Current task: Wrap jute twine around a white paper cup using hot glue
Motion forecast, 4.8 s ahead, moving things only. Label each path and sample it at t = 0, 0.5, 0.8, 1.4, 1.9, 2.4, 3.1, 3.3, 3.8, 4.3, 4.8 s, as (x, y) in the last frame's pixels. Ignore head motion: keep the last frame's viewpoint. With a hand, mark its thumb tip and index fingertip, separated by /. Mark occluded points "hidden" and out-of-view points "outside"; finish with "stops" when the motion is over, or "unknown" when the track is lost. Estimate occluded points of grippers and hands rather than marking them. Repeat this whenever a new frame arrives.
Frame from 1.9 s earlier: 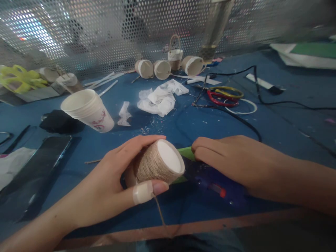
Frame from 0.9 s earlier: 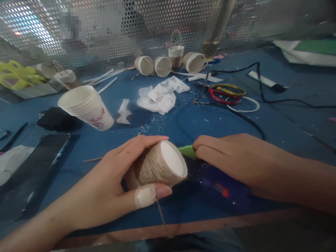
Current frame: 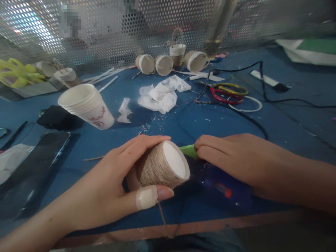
left hand: (165, 196)/(173, 143) (164, 198)/(174, 143) (162, 199)/(172, 144) (172, 194)/(173, 144) (163, 196)/(174, 144) (166, 197)/(174, 145) (170, 194)/(172, 144) (165, 199)/(173, 144) stops

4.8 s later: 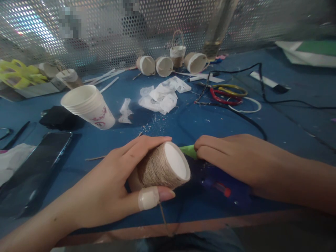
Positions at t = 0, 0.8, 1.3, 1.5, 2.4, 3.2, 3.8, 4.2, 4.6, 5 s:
left hand: (164, 198)/(174, 144) (162, 193)/(175, 143) (162, 192)/(175, 142) (162, 188)/(173, 141) (169, 182)/(172, 141) (170, 183)/(172, 142) (170, 183)/(171, 142) (168, 185)/(171, 141) (161, 187)/(172, 141) (162, 186)/(171, 141)

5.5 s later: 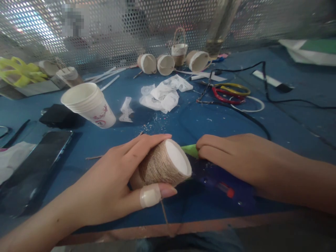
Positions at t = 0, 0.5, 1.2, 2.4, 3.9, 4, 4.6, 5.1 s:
left hand: (162, 188)/(174, 141) (163, 191)/(173, 140) (164, 191)/(174, 140) (163, 191)/(173, 140) (165, 197)/(177, 137) (165, 197)/(177, 137) (166, 196)/(174, 139) (170, 189)/(170, 137)

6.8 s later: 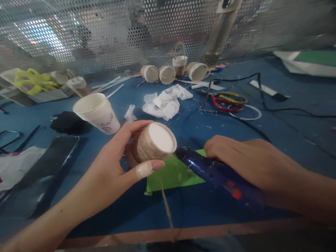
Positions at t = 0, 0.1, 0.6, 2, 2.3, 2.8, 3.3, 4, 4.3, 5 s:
twine-wrapped white paper cup: (153, 146) (153, 148) (149, 147) (150, 153) (153, 154) (149, 152) (148, 151) (147, 151) (147, 151) (151, 154)
dark blue hot glue gun: (223, 178) (225, 175) (229, 181) (247, 211) (251, 214) (246, 207) (246, 206) (247, 204) (247, 203) (248, 212)
jute twine strand: (166, 205) (165, 205) (163, 203) (172, 202) (178, 206) (171, 204) (171, 203) (169, 204) (168, 205) (169, 207)
left hand: (162, 158)/(154, 127) (162, 162)/(155, 130) (158, 141)/(152, 126) (145, 141)/(156, 133) (152, 147)/(160, 135) (149, 140)/(156, 131) (146, 141)/(155, 128) (142, 140)/(153, 127) (140, 141)/(154, 132) (152, 148)/(161, 137)
right hand: (215, 166)/(210, 166) (213, 164)/(212, 162) (213, 168)/(219, 171) (224, 167)/(238, 190) (223, 165)/(236, 192) (224, 166)/(236, 189) (225, 165)/(233, 187) (226, 164)/(237, 185) (223, 165)/(238, 185) (222, 170)/(232, 190)

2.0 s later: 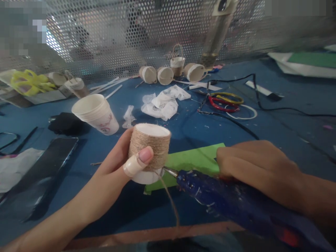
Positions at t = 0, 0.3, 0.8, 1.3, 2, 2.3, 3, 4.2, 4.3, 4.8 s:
dark blue hot glue gun: (244, 206) (248, 209) (243, 203) (243, 202) (244, 200) (244, 200) (245, 208) (243, 198) (243, 197) (230, 179)
jute twine strand: (171, 200) (178, 204) (170, 202) (171, 201) (168, 202) (168, 202) (168, 205) (165, 204) (164, 203) (176, 206)
left hand: (144, 140)/(155, 133) (151, 146)/(159, 134) (148, 139)/(155, 131) (145, 140)/(154, 128) (142, 139)/(152, 126) (139, 140)/(153, 131) (151, 147)/(160, 136) (139, 142)/(151, 128) (138, 139)/(149, 125) (155, 165)/(148, 126)

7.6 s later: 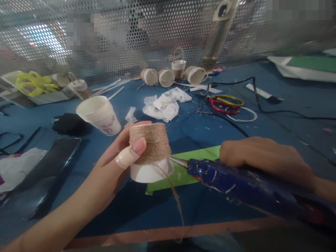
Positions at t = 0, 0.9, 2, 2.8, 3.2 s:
twine-wrapped white paper cup: (151, 152) (146, 152) (152, 156) (162, 160) (161, 165)
jute twine strand: (177, 199) (173, 203) (189, 165) (210, 195) (211, 204)
left hand: (142, 132)/(149, 125) (147, 137)/(146, 122) (153, 148)/(150, 127) (165, 144)/(158, 127) (176, 153)/(162, 129)

